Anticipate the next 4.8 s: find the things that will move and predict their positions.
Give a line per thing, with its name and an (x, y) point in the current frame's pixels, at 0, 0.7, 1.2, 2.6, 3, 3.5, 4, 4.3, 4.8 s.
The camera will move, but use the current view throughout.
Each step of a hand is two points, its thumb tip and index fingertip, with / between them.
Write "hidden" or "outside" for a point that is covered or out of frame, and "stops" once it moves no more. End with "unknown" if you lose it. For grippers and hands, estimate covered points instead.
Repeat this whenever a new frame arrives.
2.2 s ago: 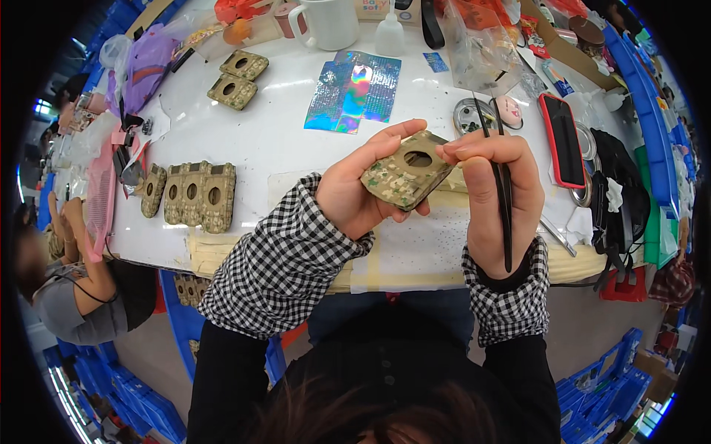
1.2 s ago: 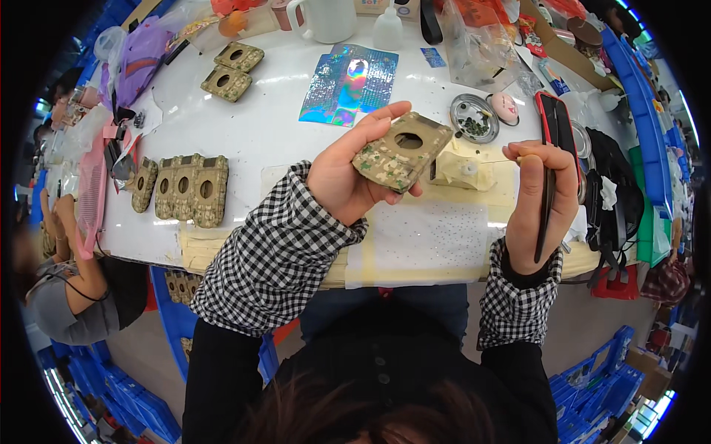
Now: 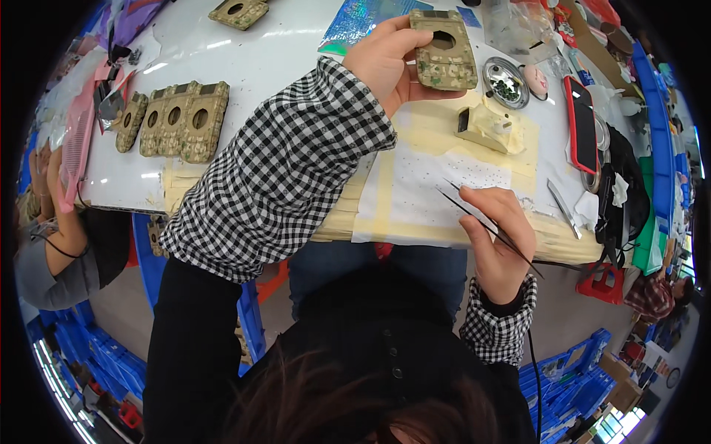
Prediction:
camouflage model tank hull: (443, 50) (455, 56) (457, 59) (456, 61) (451, 60) (469, 89) (467, 87) (463, 82) (463, 81)
black tweezers: (492, 228) (474, 200) (474, 199) (473, 199) (527, 210) (580, 111) (575, 100) (564, 100) (561, 100)
left hand: (430, 36)/(430, 26) (454, 41)/(437, 32) (456, 45)/(439, 35) (458, 54)/(435, 31) (451, 54)/(418, 16) (478, 95)/(480, 106) (469, 78)/(477, 94) (462, 66)/(475, 81) unknown
right hand: (461, 219)/(469, 196) (435, 188)/(435, 181) (434, 187)/(434, 182) (435, 187)/(433, 182) (490, 189)/(484, 178) (544, 93)/(519, 94) (567, 85)/(528, 78) (552, 85)/(519, 76) (543, 84)/(513, 74)

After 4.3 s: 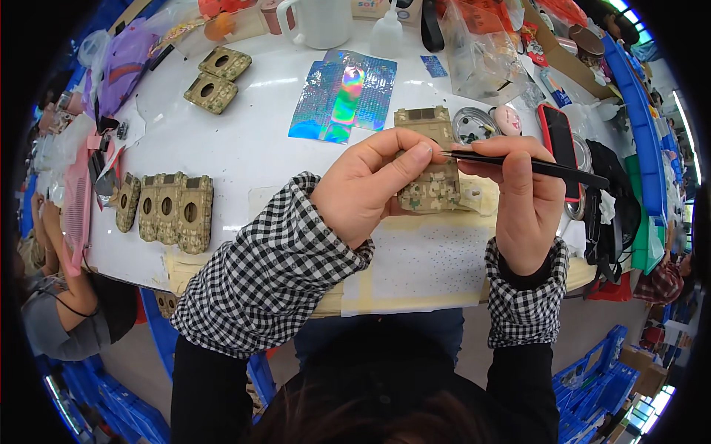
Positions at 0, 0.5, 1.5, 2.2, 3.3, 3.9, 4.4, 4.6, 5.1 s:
black tweezers: (529, 165) (526, 167) (525, 164) (524, 199) (519, 203) (522, 188) (517, 184) stops
right hand: (515, 153)/(481, 146) (505, 155)/(475, 146) (516, 153)/(478, 143) (503, 199)/(473, 181) (488, 209)/(468, 187) (505, 190)/(477, 179) (499, 183)/(469, 178) stops

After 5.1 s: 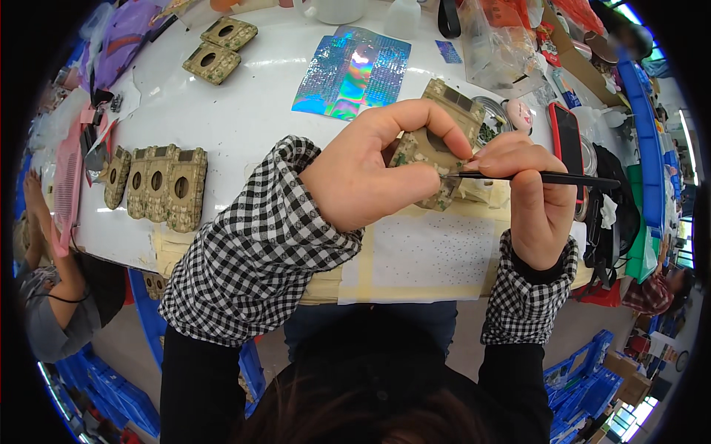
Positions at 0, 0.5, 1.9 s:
camouflage model tank hull: (438, 144) (438, 147) (429, 132)
left hand: (428, 181)/(458, 154) (427, 174)/(456, 154) (419, 146)/(450, 132)

